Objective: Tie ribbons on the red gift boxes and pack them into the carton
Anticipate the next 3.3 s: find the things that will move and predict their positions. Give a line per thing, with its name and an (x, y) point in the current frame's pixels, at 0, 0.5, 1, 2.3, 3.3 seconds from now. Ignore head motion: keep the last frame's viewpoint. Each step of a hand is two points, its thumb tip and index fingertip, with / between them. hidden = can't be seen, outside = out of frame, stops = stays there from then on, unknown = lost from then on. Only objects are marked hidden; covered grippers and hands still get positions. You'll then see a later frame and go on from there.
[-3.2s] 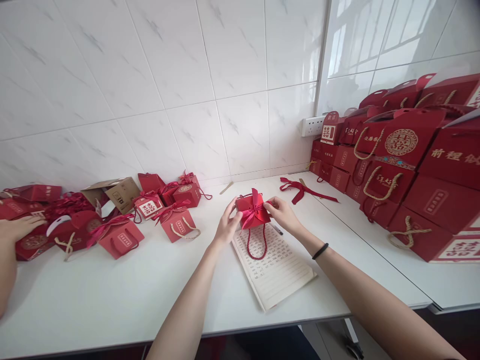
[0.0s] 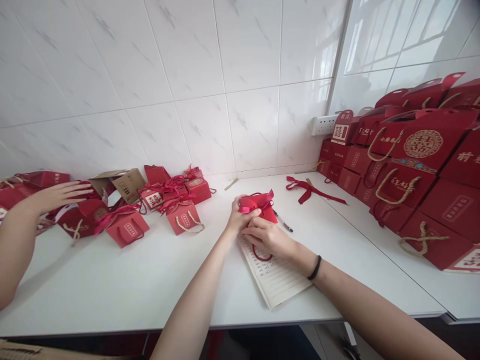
right hand: (247, 234)/(243, 238) (267, 205)/(268, 213) (271, 195)/(273, 205) (265, 200)/(271, 207) (272, 197)/(276, 208)

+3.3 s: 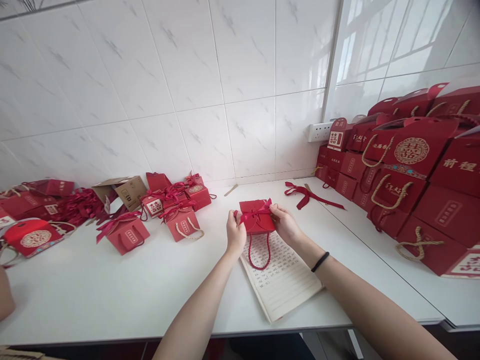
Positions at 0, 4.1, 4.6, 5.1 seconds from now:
clear pen with black grip: hidden hidden (282, 206) (317, 289)
right hand: (269, 203)/(273, 214) (287, 219)/(280, 220) (287, 208)/(288, 205) (294, 260)/(281, 269)

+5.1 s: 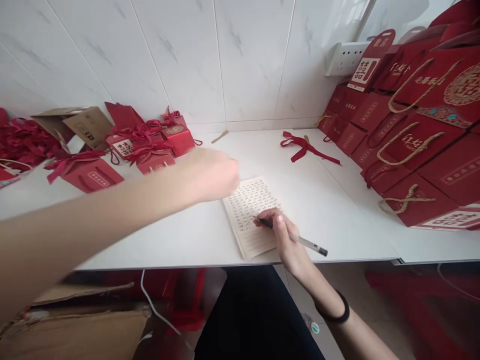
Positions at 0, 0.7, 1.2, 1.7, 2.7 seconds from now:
clear pen with black grip: (294, 237) (312, 231) (305, 225) (305, 225) (318, 230)
lined notebook with handwriting: (253, 215) (259, 232) stops
left hand: (242, 181)/(235, 182) (268, 189)/(264, 196) stops
right hand: (278, 212)/(261, 218) (266, 218)/(281, 234) (264, 224)/(278, 238) (267, 224)/(280, 237) (277, 218)/(293, 237)

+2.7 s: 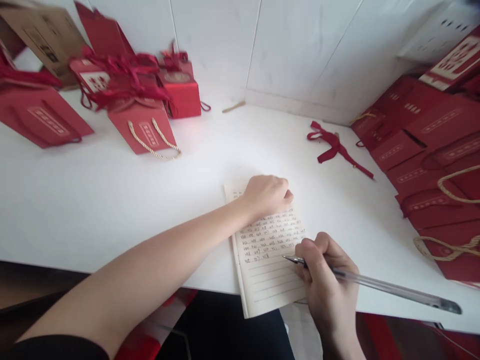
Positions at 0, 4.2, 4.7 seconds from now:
left hand: (286, 192)/(277, 201) (358, 248)/(364, 271) (419, 293)/(361, 284)

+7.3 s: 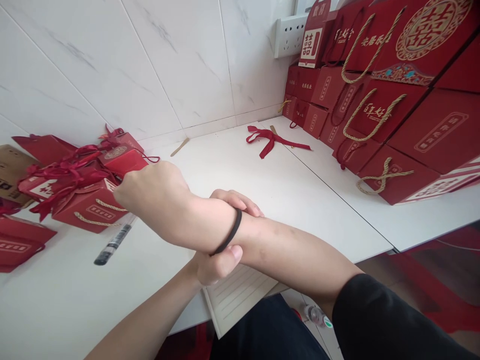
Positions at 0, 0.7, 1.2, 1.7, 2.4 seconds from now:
red gift box with gold rope handle: (91, 205) (91, 205) (91, 205) (80, 210) (112, 124)
clear pen with black grip: (116, 241) (220, 118) (263, 155) (246, 161) (232, 183)
left hand: (245, 256)/(245, 209) (217, 191)/(226, 199) (161, 185)/(145, 167) (107, 197)/(45, 220) (59, 151)/(126, 133)
right hand: (169, 204)/(155, 213) (207, 112)/(212, 128) (256, 159)/(251, 134) (244, 164)/(239, 149) (232, 178)/(229, 178)

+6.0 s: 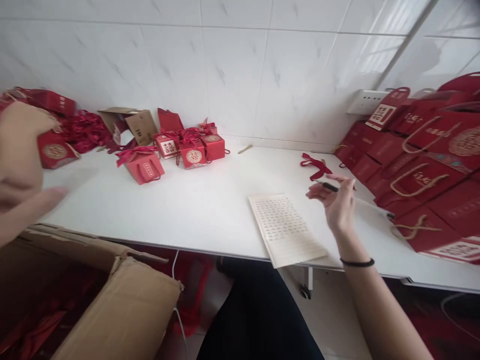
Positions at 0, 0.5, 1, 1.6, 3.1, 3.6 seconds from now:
clear pen with black grip: (353, 198) (332, 234) (325, 230) (328, 229) (371, 234) (303, 193)
right hand: (346, 177)/(324, 183) (296, 217)/(303, 228) (296, 225)/(312, 234) (297, 226)/(314, 235) (335, 218)/(347, 236) (292, 181)/(293, 184)

